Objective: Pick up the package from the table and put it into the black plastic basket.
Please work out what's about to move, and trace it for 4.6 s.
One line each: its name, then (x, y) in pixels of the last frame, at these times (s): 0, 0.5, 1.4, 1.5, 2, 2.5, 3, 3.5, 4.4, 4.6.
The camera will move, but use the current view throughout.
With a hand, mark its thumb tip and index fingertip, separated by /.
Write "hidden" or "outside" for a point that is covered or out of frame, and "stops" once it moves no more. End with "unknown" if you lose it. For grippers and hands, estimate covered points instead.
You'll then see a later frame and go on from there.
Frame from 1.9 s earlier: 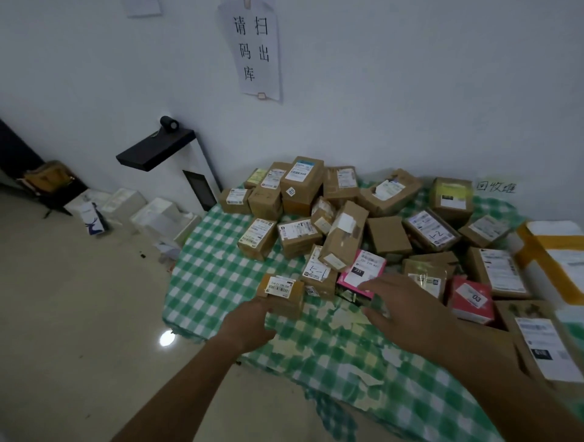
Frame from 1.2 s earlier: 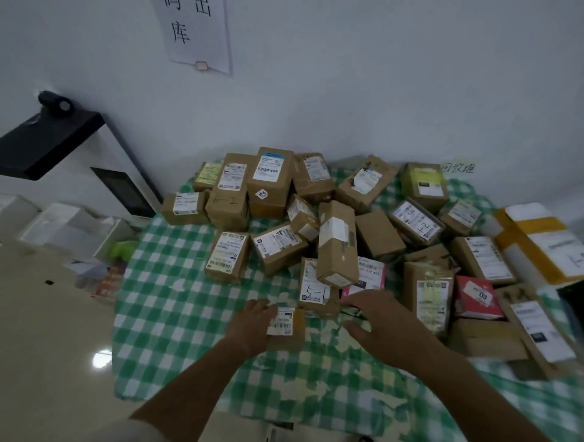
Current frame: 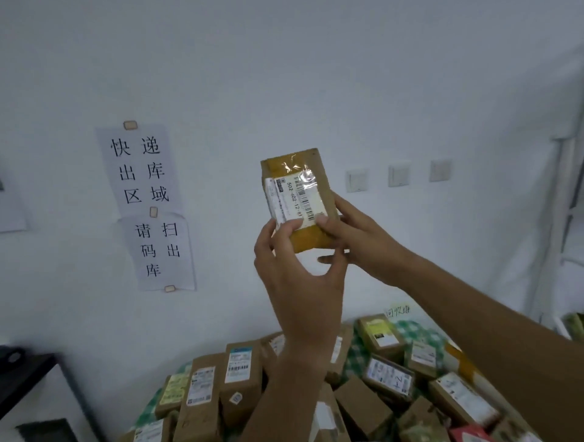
small cardboard box with orange tape: (299, 200) (368, 140) (316, 162) (310, 168) (393, 197) outside hidden hidden hidden hidden
left hand: (339, 246)/(297, 220) (318, 133)/(288, 89) (283, 203)/(252, 128) (278, 210)/(245, 137) (344, 201)/(354, 199) outside unknown
right hand: (316, 217)/(315, 187) (407, 98)/(375, 119) (348, 200)/(353, 113) (341, 208)/(348, 123) (444, 190)/(423, 197) outside unknown

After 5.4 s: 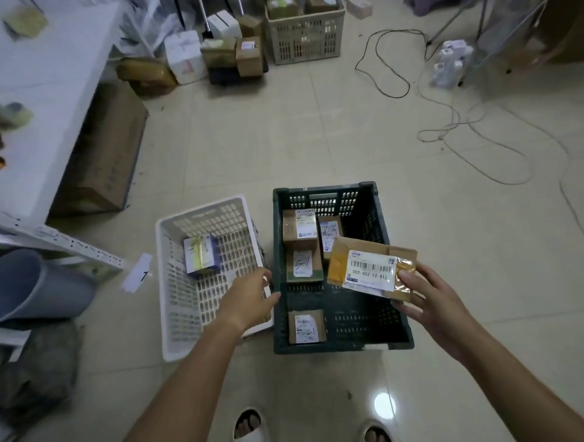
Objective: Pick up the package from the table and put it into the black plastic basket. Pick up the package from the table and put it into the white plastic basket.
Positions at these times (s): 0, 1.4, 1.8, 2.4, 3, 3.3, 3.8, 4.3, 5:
small cardboard box with orange tape: (372, 269) (306, 264) (302, 257) (303, 254) (302, 261) (302, 261) (302, 261) (302, 261) hidden
left hand: (280, 291)/(272, 276) (290, 267)/(275, 263) (290, 266)/(275, 265) (290, 266)/(276, 264) (288, 266)/(275, 263) (288, 267)/(274, 264) (278, 286)/(267, 277) (67, 183)/(77, 173) unknown
right hand: (401, 278)/(399, 262) (315, 261)/(317, 260) (313, 254)/(313, 256) (314, 249)/(319, 237) (319, 257)/(323, 244) (318, 277)/(321, 265) (301, 283)/(305, 266) (67, 145)/(92, 111) unknown

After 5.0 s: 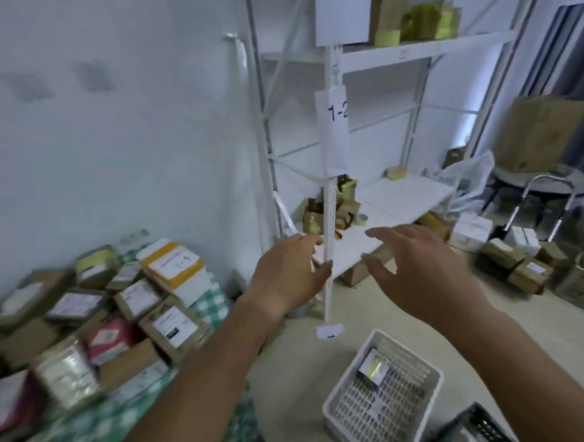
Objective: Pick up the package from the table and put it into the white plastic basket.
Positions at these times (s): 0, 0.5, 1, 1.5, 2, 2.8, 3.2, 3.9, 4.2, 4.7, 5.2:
left hand: (333, 259)/(324, 239) (60, 413)/(47, 379) outside outside outside outside outside outside outside unknown
right hand: (364, 257)/(367, 232) (100, 397)/(109, 340) outside outside outside outside outside outside outside unknown

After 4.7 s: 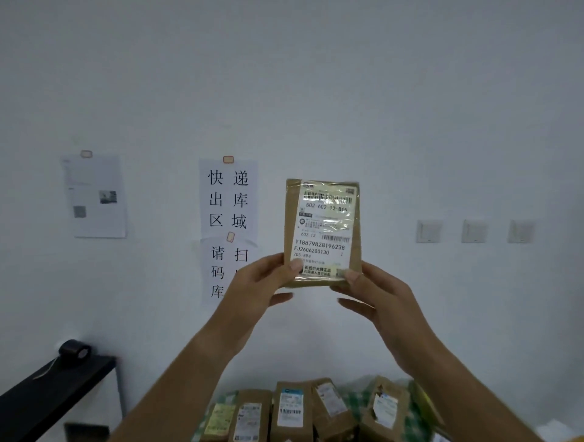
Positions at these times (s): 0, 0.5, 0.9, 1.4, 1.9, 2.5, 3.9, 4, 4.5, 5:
small cardboard box with large yellowish-white label: (323, 233) (298, 236) (301, 252) (392, 296) hidden hidden hidden hidden hidden hidden
left hand: (298, 263)/(306, 256) (270, 273)/(278, 258) (269, 298)/(281, 281) (353, 360)/(355, 321) unknown
right hand: (352, 275)/(342, 255) (327, 272)/(322, 254) (329, 289)/(328, 269) (445, 366)/(434, 318) unknown

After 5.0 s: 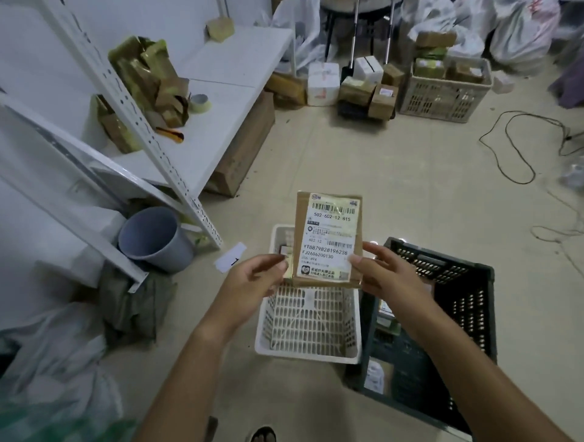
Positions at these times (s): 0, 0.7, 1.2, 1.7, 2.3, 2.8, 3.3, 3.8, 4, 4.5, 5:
small cardboard box with large yellowish-white label: (328, 239) (317, 285) (297, 309) (283, 317) (286, 314) (292, 310) stops
left hand: (287, 263)/(289, 257) (267, 300)/(259, 281) (264, 307)/(258, 289) (263, 318)/(259, 301) (266, 315)/(264, 296) (273, 309)/(272, 288) (283, 305)/(275, 291) (274, 291)/(276, 283) (251, 267)/(255, 255) outside/(31, 30) unknown
right hand: (352, 262)/(354, 243) (325, 292)/(330, 286) (305, 312)/(305, 313) (288, 325)/(288, 325) (292, 318)/(294, 318) (300, 313)/(304, 317) (310, 311)/(316, 305) (299, 284)/(306, 275) (284, 259)/(295, 248) outside unknown

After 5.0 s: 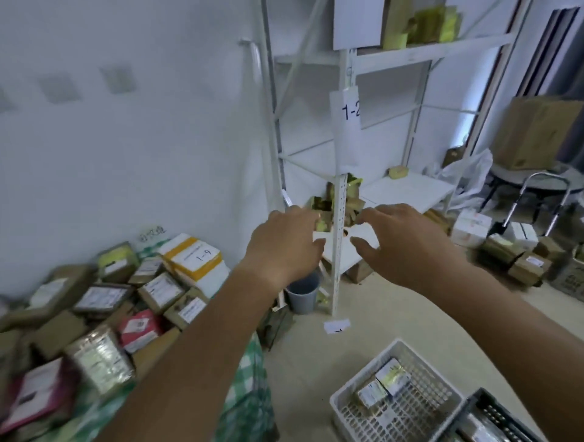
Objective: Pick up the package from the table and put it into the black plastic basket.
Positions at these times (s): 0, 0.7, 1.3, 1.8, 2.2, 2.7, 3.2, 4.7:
left hand: (322, 237)/(315, 222) outside unknown
right hand: (352, 236)/(356, 220) outside unknown

